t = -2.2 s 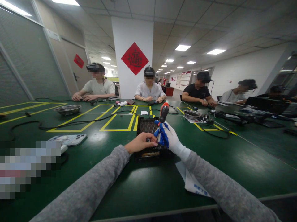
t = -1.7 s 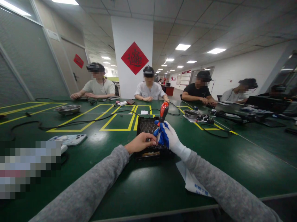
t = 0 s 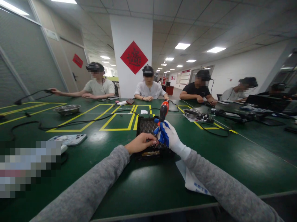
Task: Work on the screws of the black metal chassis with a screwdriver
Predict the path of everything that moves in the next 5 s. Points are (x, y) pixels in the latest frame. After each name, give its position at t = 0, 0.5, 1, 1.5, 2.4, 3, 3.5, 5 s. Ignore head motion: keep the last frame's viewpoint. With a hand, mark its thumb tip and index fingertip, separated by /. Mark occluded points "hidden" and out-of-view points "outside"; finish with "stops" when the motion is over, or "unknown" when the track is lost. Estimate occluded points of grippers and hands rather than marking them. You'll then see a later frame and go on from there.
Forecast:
red and black screwdriver: (161, 119) (165, 121) (163, 122) (164, 122) (169, 120) stops
left hand: (157, 142)/(157, 144) (151, 132)/(144, 138) (152, 133)/(144, 139) (153, 133)/(144, 139) (154, 138)/(154, 136) (154, 139)/(153, 137) (154, 140)/(153, 137) (153, 137)/(155, 136)
right hand: (163, 123)/(158, 121) (164, 126)/(164, 121) (162, 127)/(161, 123) (162, 128)/(161, 123) (168, 123)/(167, 119) stops

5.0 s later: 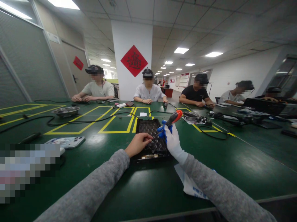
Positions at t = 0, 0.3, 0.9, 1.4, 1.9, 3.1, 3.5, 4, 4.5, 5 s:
left hand: (152, 140)/(153, 139) (152, 141)/(154, 140) (152, 140)/(152, 140) (148, 131)/(148, 134) (146, 130)/(147, 136) (148, 132)/(151, 137) (150, 132)/(153, 139) (153, 138)/(156, 148) (153, 138)/(156, 151) (154, 139)/(156, 151)
right hand: (167, 126)/(165, 122) (167, 126)/(165, 122) (167, 127)/(165, 122) (171, 126)/(171, 120) (168, 127)/(167, 120) (168, 127)/(167, 121) (171, 126)/(168, 122) (164, 128)/(161, 126) stops

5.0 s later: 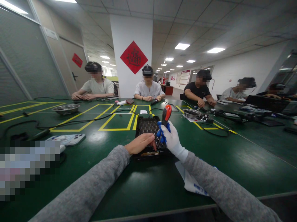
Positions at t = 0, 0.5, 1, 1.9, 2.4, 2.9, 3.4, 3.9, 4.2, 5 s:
left hand: (155, 136)/(156, 149) (158, 140)/(157, 142) (158, 144)/(158, 144) stops
right hand: (163, 127)/(160, 125) (167, 123)/(164, 123) (164, 122)/(158, 121) (165, 121)/(159, 122) (164, 123)/(160, 123) (165, 122)/(160, 122) (166, 122)/(159, 122) (164, 123)/(157, 123) (160, 125)/(159, 125) (161, 125)/(155, 124)

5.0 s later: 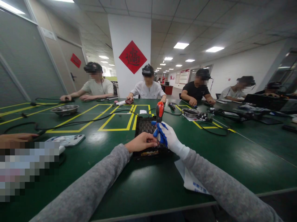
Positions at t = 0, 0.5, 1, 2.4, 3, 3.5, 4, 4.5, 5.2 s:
left hand: (158, 145)/(158, 146) (158, 144)/(157, 144) (158, 144)/(157, 145) (157, 145)/(157, 146) (157, 145)/(156, 145) (157, 140)/(156, 141) (156, 137)/(156, 139) (157, 140)/(156, 141) (158, 144)/(158, 145)
right hand: (160, 124)/(154, 123) (160, 124)/(155, 123) (157, 126)/(154, 124) (160, 124)/(155, 123) (161, 124)/(155, 122) (160, 120)/(155, 120) (161, 118)/(157, 118) (162, 119)/(157, 121) (162, 122)/(156, 122)

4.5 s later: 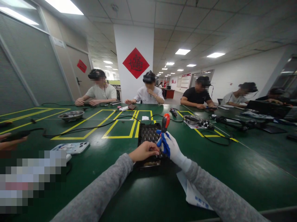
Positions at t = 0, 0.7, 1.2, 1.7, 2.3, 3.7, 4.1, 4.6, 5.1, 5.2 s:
red and black screwdriver: (163, 131) (162, 133) (163, 133) (161, 134) (162, 134) (145, 137) (128, 148) hidden hidden hidden
black metal chassis: (153, 147) (153, 147) (153, 147) (153, 147) (153, 147) (153, 147) (152, 147) (159, 140) (203, 142) (207, 145)
left hand: (160, 154)/(159, 155) (161, 158)/(161, 158) (161, 158)/(160, 157) (160, 160)/(159, 159) (160, 159)/(161, 159) (146, 123)/(149, 124) (132, 138)/(130, 134) (136, 142)/(135, 135) stops
right hand: (165, 134)/(160, 135) (165, 137)/(159, 136) (166, 136)/(160, 136) (164, 138)/(159, 136) (164, 138)/(159, 137) (147, 139)/(148, 145) (163, 143)/(168, 142) (171, 137)/(172, 139) (213, 140)/(212, 141) (216, 143)/(215, 143)

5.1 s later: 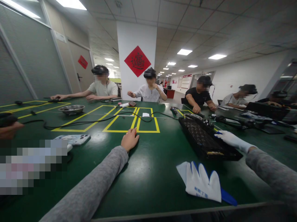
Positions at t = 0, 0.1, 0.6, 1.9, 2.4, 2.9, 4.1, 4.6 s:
black metal chassis: (206, 137) (209, 140) stops
small brass-colored circuit board: (215, 154) (215, 154) (215, 154) (215, 154) (215, 154) (215, 154) (222, 157) (204, 139)
right hand: (216, 135)/(215, 136) (219, 138)/(218, 139) (217, 136)/(220, 132) (214, 152)/(214, 150) (215, 139)/(219, 137) (222, 151)/(223, 147) (228, 156)/(224, 152) (222, 144)/(222, 138)

